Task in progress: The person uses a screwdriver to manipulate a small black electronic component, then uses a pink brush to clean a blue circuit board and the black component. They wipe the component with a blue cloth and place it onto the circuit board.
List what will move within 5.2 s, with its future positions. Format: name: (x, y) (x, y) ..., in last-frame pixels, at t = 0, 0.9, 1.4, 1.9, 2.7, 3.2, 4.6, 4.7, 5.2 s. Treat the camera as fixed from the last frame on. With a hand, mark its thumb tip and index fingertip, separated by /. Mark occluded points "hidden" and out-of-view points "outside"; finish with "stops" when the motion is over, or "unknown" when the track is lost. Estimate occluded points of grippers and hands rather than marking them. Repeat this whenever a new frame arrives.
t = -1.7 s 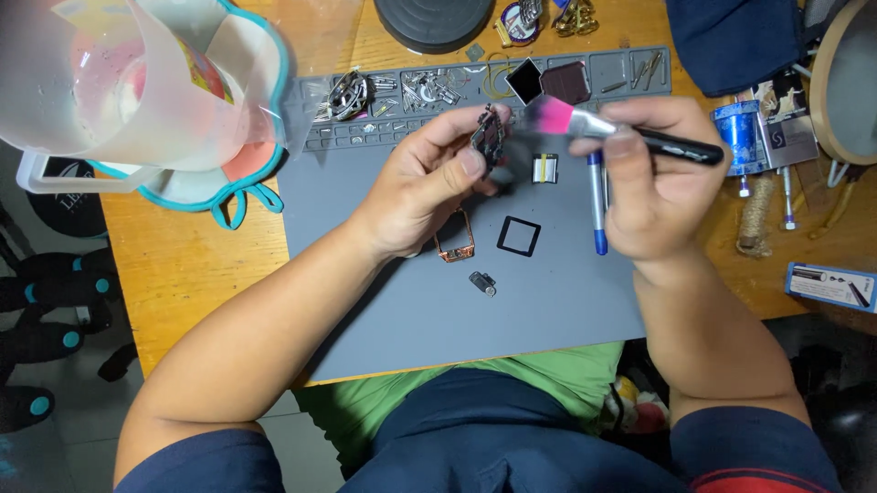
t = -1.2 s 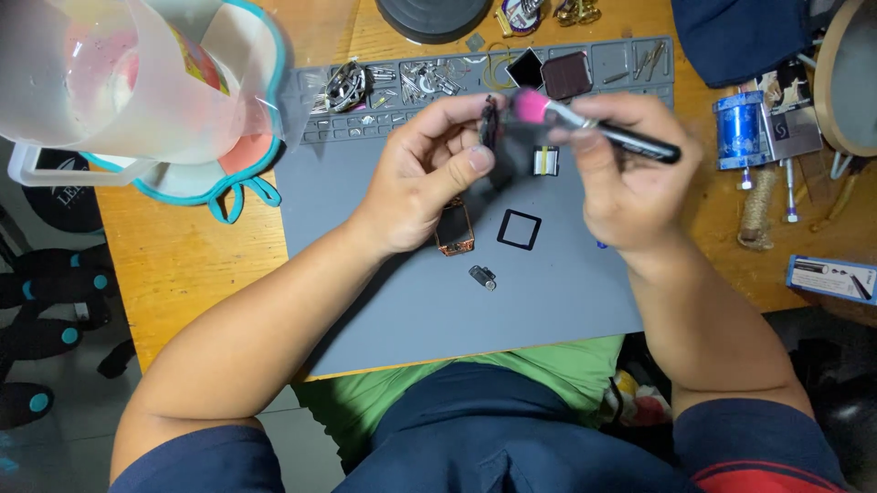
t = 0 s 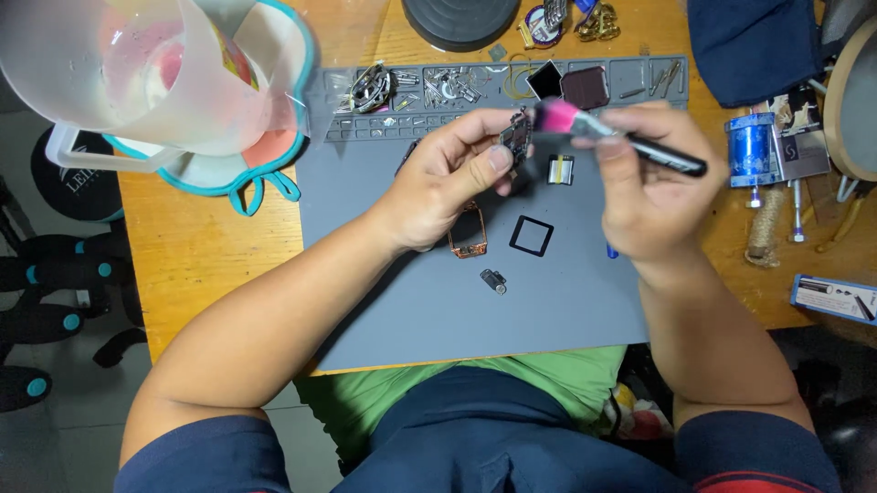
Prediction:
pink-bristled brush with black handle: (619, 140) (603, 167) (573, 136) (581, 136) (610, 131) (580, 194) (607, 157) (627, 155) (620, 149)
blue circuit board: (517, 138) (509, 148) (527, 155) (539, 160) (524, 145) (517, 144) (510, 151) (515, 148) (513, 136)
left hand: (509, 157)/(532, 121) (515, 166)/(510, 107) (532, 172)/(531, 107) (525, 168)/(515, 93) (508, 152)/(536, 115) (491, 141)/(545, 145) (491, 141)/(524, 153) (492, 140)/(539, 144) (489, 126)/(526, 137)
right hand: (604, 134)/(606, 119) (589, 165)/(589, 150) (552, 180)/(555, 145) (543, 178)/(559, 151) (541, 199)/(587, 144) (560, 207)/(568, 175) (588, 162)/(596, 140) (611, 168)/(620, 138) (607, 146)/(607, 140)

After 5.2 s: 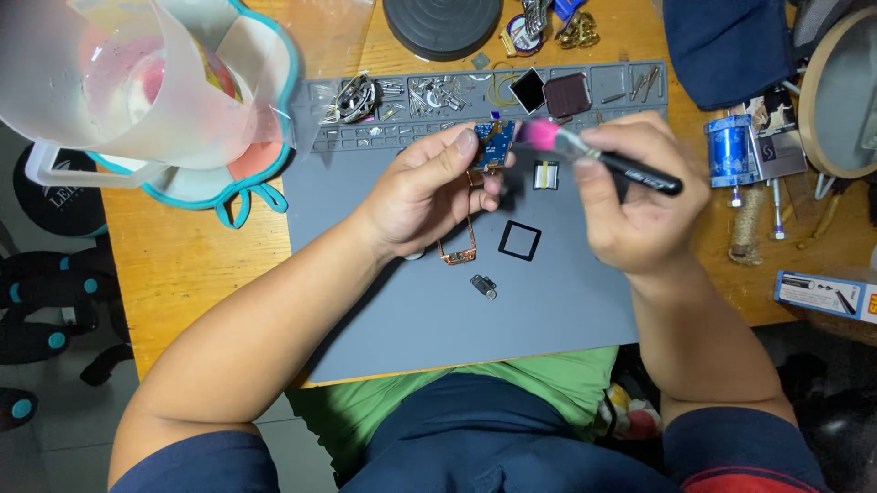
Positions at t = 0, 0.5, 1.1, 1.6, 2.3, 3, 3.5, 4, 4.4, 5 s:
pink-bristled brush with black handle: (599, 156) (571, 183) (611, 148) (568, 182) (628, 151) (603, 176) (596, 172) (581, 184) (566, 201) (560, 209)
blue circuit board: (495, 145) (499, 147) (497, 152) (494, 155) (499, 153) (496, 160) (498, 163) (498, 153) (511, 163) (528, 168)
left hand: (471, 135)/(508, 146) (477, 151)/(521, 129) (476, 149)/(519, 140) (477, 151)/(516, 166) (482, 159)/(517, 150) (470, 149)/(507, 170) (475, 154)/(523, 165) (485, 169)/(519, 143) (515, 187)/(504, 140) (521, 192)/(510, 119)
right hand: (586, 153)/(586, 147) (555, 181)/(559, 163) (600, 149)/(606, 127) (550, 191)/(558, 162) (615, 159)/(624, 127) (588, 185)/(595, 155) (584, 178)/(590, 153) (566, 181)/(572, 166) (554, 193)/(558, 176) (547, 209)/(553, 190)

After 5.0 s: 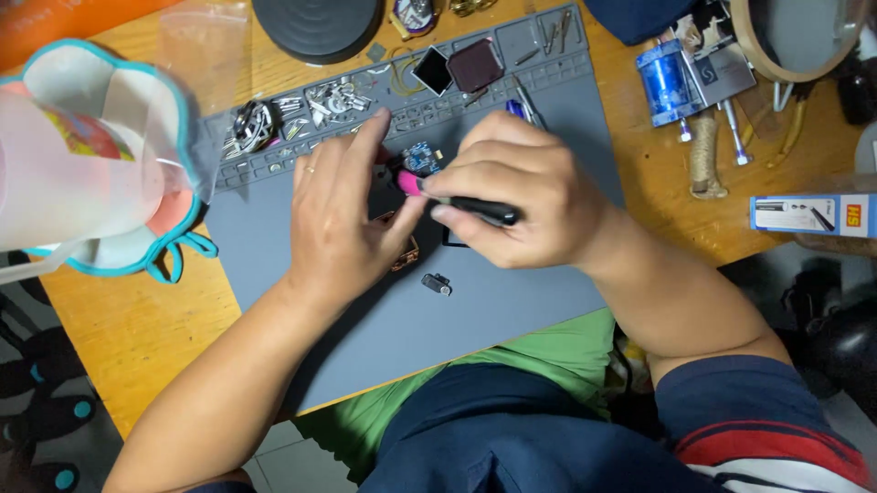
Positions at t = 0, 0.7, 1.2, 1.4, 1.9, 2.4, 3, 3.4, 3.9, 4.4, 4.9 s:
pink-bristled brush with black handle: (452, 200) (485, 130) (448, 152) stops
blue circuit board: (421, 160) (367, 239) (359, 243) (349, 236) (363, 240) stops
left hand: (425, 186)/(381, 115) (384, 253)/(361, 224) (383, 252)/(341, 245) (372, 241)/(329, 231) (320, 236)/(318, 242) (346, 244)/(323, 260) (351, 248)/(343, 277) (345, 253)/(346, 274) (351, 252)/(355, 269) (351, 255)/(361, 260) (348, 253)/(354, 261)
right hand: (433, 205)/(433, 184) (474, 184)/(470, 134) (394, 264)/(374, 224) (403, 261)/(393, 182) (397, 228)/(400, 205) (393, 225)/(382, 222) (389, 224)/(379, 224) (391, 222)/(380, 222) (387, 223)/(378, 220) (380, 220)/(376, 218) (389, 224)/(377, 219)

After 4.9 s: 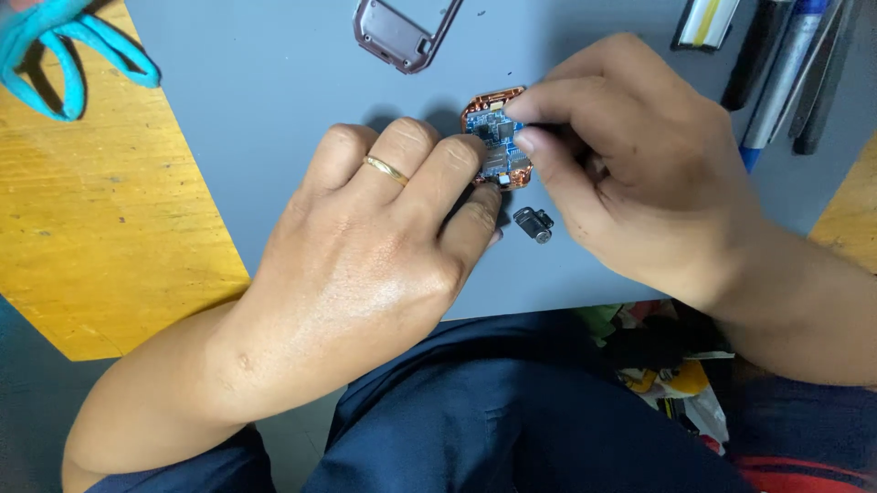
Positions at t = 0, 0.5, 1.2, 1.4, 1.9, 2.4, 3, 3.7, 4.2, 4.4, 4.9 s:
left hand: (465, 179)/(466, 192) (467, 188)/(469, 191) (450, 182)/(472, 177) (457, 182)/(474, 179) (456, 180)/(474, 184) (446, 178)/(464, 189) (449, 175)/(478, 170) (465, 187)/(493, 149) (453, 184)/(474, 163) (447, 180)/(469, 173) (394, 128)/(417, 105)
right hand: (537, 124)/(522, 110) (532, 133)/(522, 113) (549, 159)/(518, 168) (541, 163)/(515, 162) (553, 152)/(514, 145) (545, 157)/(515, 151) (550, 152)/(517, 147) (545, 160)/(520, 144) (549, 154)/(516, 138) (548, 153)/(515, 137) (666, 101)/(650, 49)

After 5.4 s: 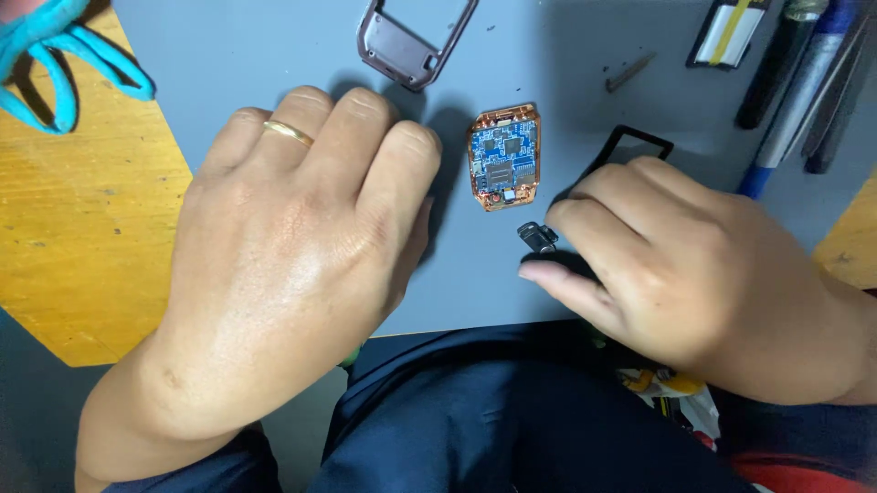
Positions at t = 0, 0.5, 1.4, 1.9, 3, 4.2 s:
pink-bristled brush with black handle: (798, 19) (798, 19) (798, 19) (798, 19) outside (822, 97)
small black electronic component: (537, 237) (561, 257) (617, 270) (844, 376) (634, 17) (677, 137)
left hand: (390, 153)/(385, 178) (459, 203)/(417, 164) outside (817, 390)/(788, 325) (624, 135)/outside unknown
right hand: (525, 275)/(578, 234) (557, 268)/(580, 239) (598, 279)/(629, 248) (813, 378)/outside outside unknown

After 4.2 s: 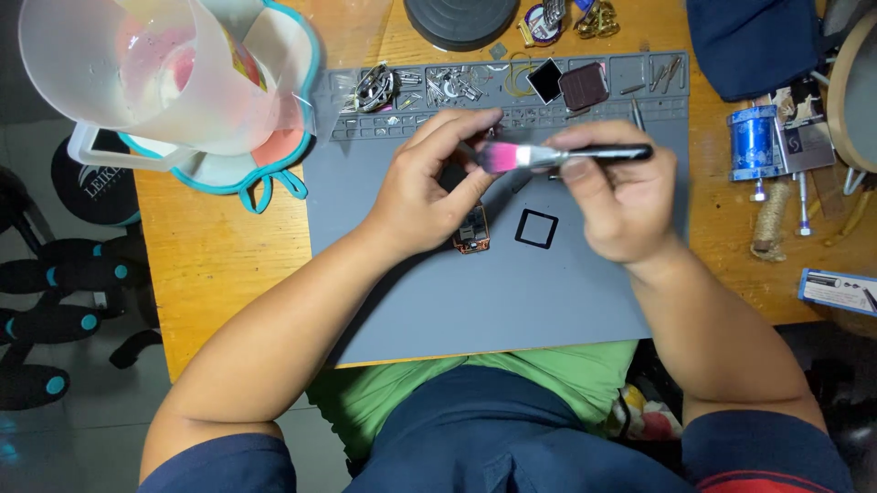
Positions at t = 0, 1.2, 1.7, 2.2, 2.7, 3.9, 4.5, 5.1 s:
pink-bristled brush with black handle: (562, 156) (538, 176) (577, 153) (598, 138) (590, 160) (592, 169) (588, 178) (580, 169)
small black electronic component: (485, 145) (473, 153) (497, 157) (498, 159) (498, 152) (503, 165) stops
left hand: (502, 166)/(499, 113) (491, 167)/(498, 130) (506, 172)/(503, 122) (506, 171)/(507, 126) (499, 174)/(500, 125) (501, 188)/(505, 136) stops
right hand: (563, 152)/(558, 145) (529, 177)/(528, 167) (570, 157)/(563, 145) (597, 141)/(590, 126) (588, 172)/(591, 144) (590, 172)/(589, 149) (595, 180)/(586, 164) (581, 172)/(568, 157)

